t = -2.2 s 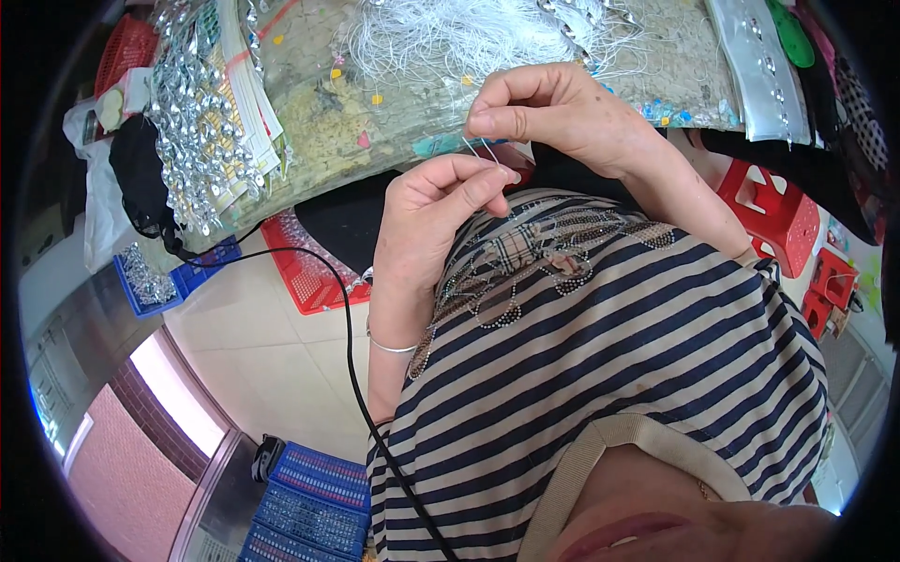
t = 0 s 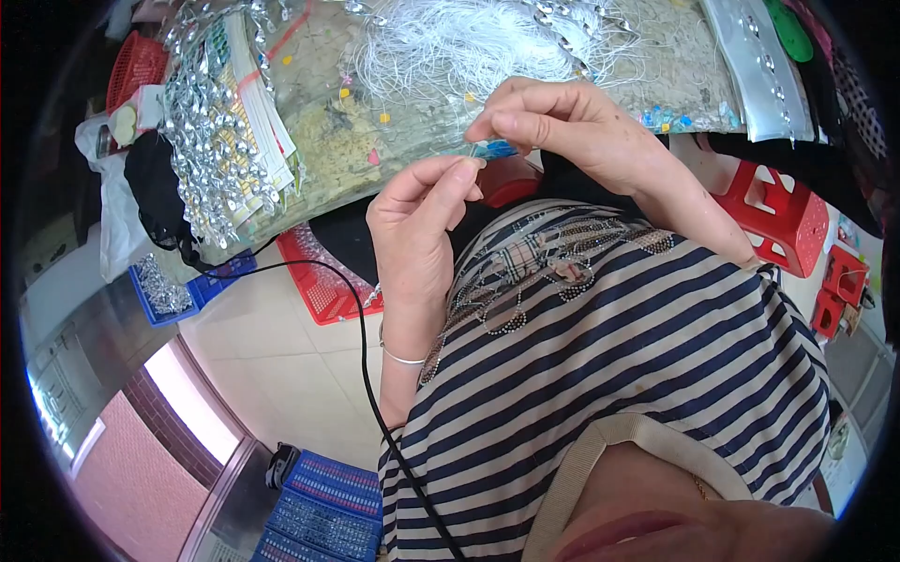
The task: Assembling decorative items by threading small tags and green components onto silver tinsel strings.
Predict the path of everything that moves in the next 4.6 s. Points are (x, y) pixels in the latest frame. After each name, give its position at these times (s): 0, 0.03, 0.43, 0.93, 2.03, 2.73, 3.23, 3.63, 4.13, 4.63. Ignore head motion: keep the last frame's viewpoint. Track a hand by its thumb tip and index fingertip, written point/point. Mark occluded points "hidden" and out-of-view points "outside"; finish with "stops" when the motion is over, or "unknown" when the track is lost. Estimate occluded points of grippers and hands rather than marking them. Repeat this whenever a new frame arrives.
silver twisted strip: hidden hidden hidden hidden (454, 214) (422, 205) (423, 208) (423, 211) (436, 215) (464, 221)
white string: (474, 150) (476, 150) (487, 151) (490, 157) (452, 153) (461, 157) stops
left hand: (464, 170)/(468, 156) (464, 169)/(469, 156) (478, 166)/(480, 160) (474, 172)/(478, 164) (444, 165)/(453, 156) (455, 171)/(456, 170) (455, 173)/(464, 172) (455, 171)/(456, 165) (461, 174)/(459, 169) (452, 170)/(462, 163)
right hand: (501, 125)/(476, 136) (501, 130)/(476, 139) (505, 156)/(477, 144) (505, 144)/(508, 132) (492, 182)/(468, 175) (477, 145)/(485, 149) (460, 147)/(453, 144) (479, 154)/(470, 146) (482, 163)/(479, 149) (481, 162)/(487, 156)

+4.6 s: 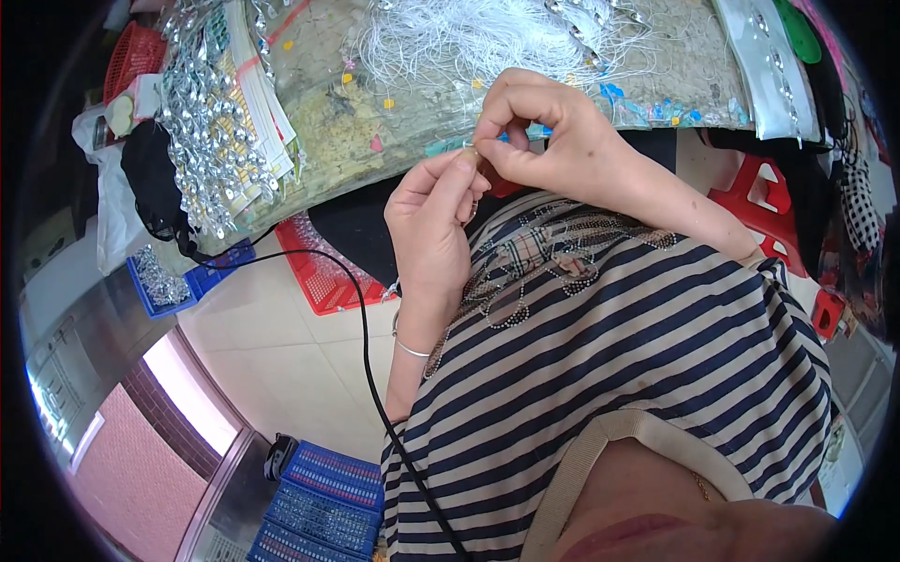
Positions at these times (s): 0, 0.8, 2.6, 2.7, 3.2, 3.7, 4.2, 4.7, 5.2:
silver twisted strip: (471, 211) (396, 287) (210, 166) (210, 166) hidden hidden hidden hidden hidden
silver twisted strip: hidden hidden (268, 32) (268, 32) (268, 32) (275, 4) (158, 54) (521, 70) (425, 32)
left hand: (460, 158)/(470, 151) (477, 166)/(474, 156) (249, 192)/(230, 178) (229, 192)/(210, 180) (226, 108)/(202, 101) (295, 57)/(289, 45) (216, 104)/(202, 95) (465, 186)/(473, 163) (428, 84)/(414, 50)
right hand: (490, 150)/(496, 144) (492, 148)/(494, 150) (535, 58)/(517, 60) (531, 71)/(513, 73) (543, 92)/(529, 92) (544, 97)/(530, 97) (544, 110)/(530, 109) (562, 6)/(526, 2) (415, 123)/(414, 138)

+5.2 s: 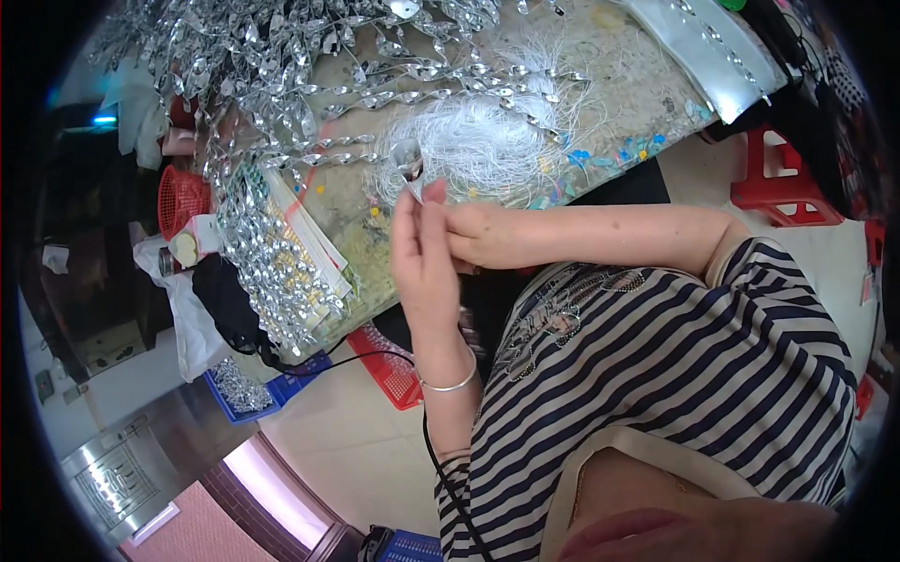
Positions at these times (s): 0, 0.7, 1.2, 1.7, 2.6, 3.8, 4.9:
silver twisted strip: (412, 171) (461, 250) (449, 260) (448, 256) (428, 269) (435, 271) (454, 246)
white string: hidden (475, 87) (474, 54) (485, 250) (485, 246) (497, 229) (498, 219)
left hand: (428, 211)/(412, 183) (458, 270)/(462, 250) (459, 268)/(465, 251) (477, 253)/(459, 228) (462, 264)/(440, 235) (476, 270)/(480, 264) (467, 257)/(468, 234)
right hand: (428, 241)/(433, 250) (476, 90)/(475, 82) (483, 38)/(478, 48) (495, 255)/(500, 255) (488, 229)/(488, 243) (524, 233)/(519, 228) (507, 203)/(498, 211)

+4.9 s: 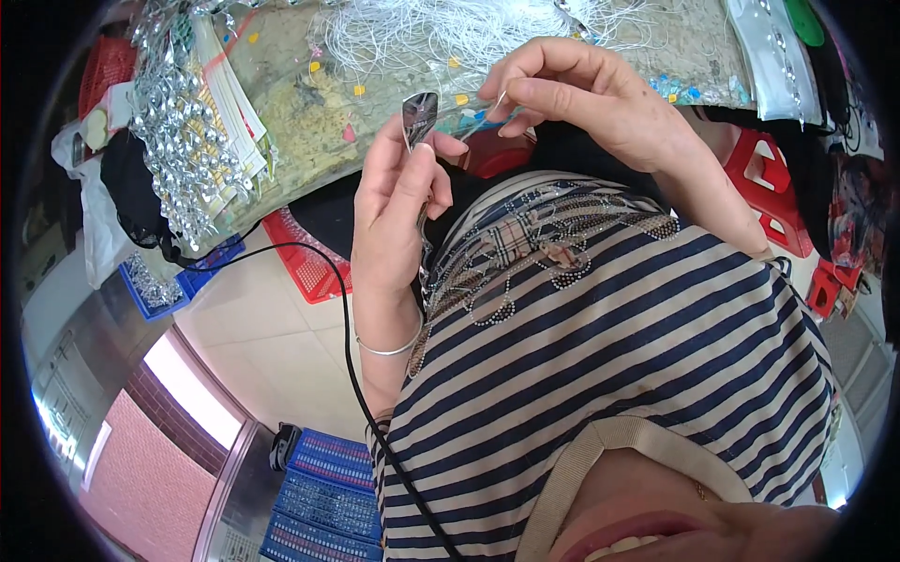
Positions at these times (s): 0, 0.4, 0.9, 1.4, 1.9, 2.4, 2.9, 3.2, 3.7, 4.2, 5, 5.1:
silver twisted strip: (418, 126) (441, 122) (435, 120) (444, 121) (457, 128) (463, 154) (460, 171) (455, 181) (445, 199) (417, 229) hidden hidden
white string: (495, 104) (476, 100) (461, 113) (466, 108) (491, 106) (461, 120) (487, 131) (483, 147) (464, 169) (486, 141) (479, 126) (483, 128)
left hand: (432, 145)/(437, 116) (448, 146)/(437, 105) (443, 149)/(431, 111) (455, 150)/(445, 117) (479, 166)/(451, 108) (476, 173)/(463, 120) (478, 190)/(470, 133) (481, 166)/(478, 134) (444, 176)/(449, 165) (415, 211)/(420, 201) (449, 167)/(456, 158) (453, 170)/(459, 162)
right hand: (517, 87)/(496, 95) (504, 97)/(497, 98) (492, 114)/(492, 106) (492, 112)/(494, 104) (483, 118)/(487, 109) (481, 128)/(474, 113) (483, 96)/(483, 101) (470, 125)/(467, 126) (488, 151)/(481, 140) (567, 73)/(561, 71) (511, 93)/(507, 94) (515, 90)/(510, 94)

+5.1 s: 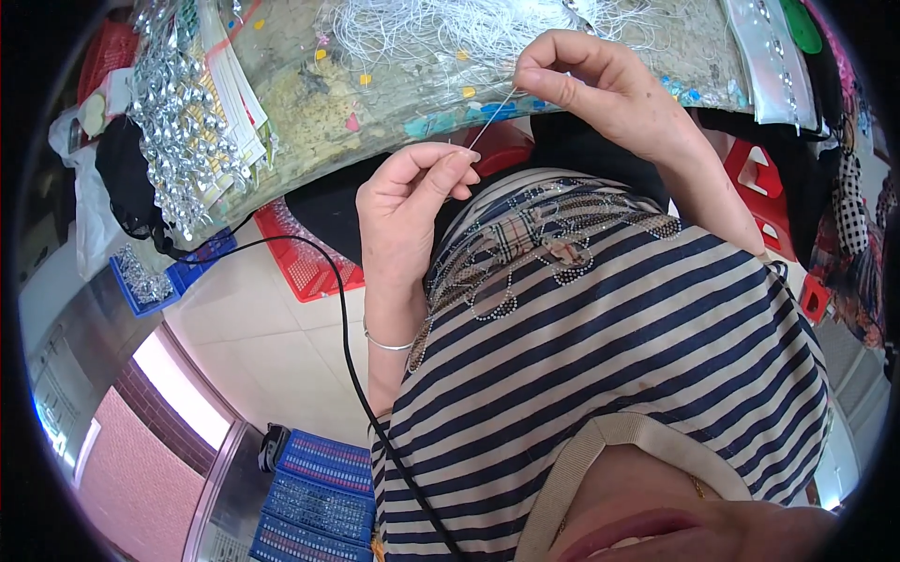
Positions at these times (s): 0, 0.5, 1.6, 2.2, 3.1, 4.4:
silver twisted strip: hidden hidden (443, 214) (433, 183) hidden hidden
white string: (492, 118) (483, 117) (462, 115) (434, 97) (423, 124) (478, 98)
left hand: (460, 159)/(466, 152) (469, 129)/(480, 117) (454, 136)/(464, 120) (425, 120)/(445, 112) (421, 143)/(442, 133) (431, 140)/(424, 124)
right hand: (526, 82)/(519, 87) (496, 103)/(493, 101) (473, 80)/(458, 103) (435, 52)/(424, 70) (430, 92)/(417, 101) (524, 52)/(518, 84)

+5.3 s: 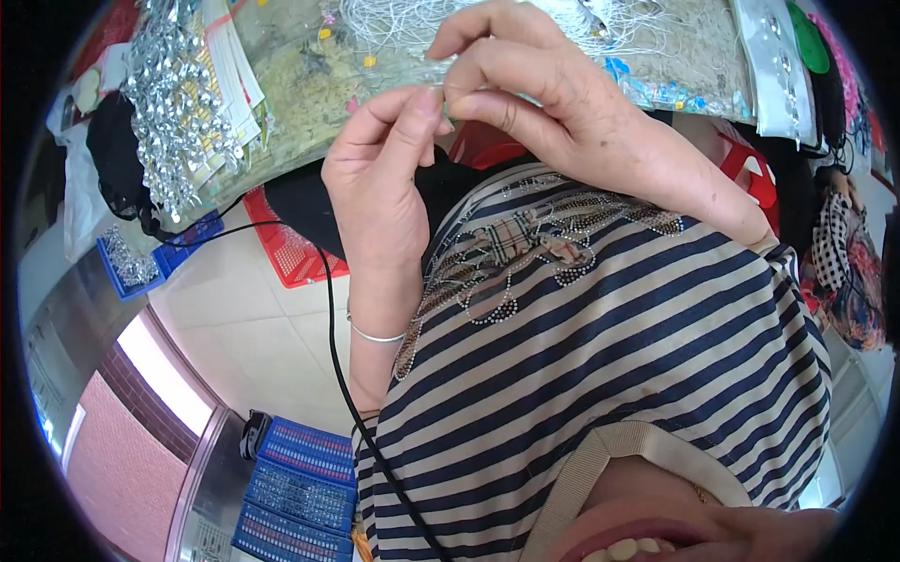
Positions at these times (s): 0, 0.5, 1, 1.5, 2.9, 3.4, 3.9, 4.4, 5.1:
white string: (444, 103) (459, 98) (454, 112) (442, 104) (448, 103) (467, 124) (487, 131) (511, 131) (478, 168)
left hand: (423, 96)/(434, 90) (456, 120)/(458, 117) (448, 129)/(452, 121) (441, 123)/(439, 111) (443, 119)/(443, 109) (467, 142)/(465, 131) (474, 164)/(477, 153) (473, 202)/(482, 186) (459, 216)/(457, 189)
right hand: (460, 98)/(460, 82) (463, 86)/(452, 85) (452, 104)/(447, 120) (484, 111)/(475, 97) (475, 110)/(462, 108) (484, 119)/(473, 117) (488, 82)/(481, 103) outside/(572, 15) (500, 106)/(500, 125)

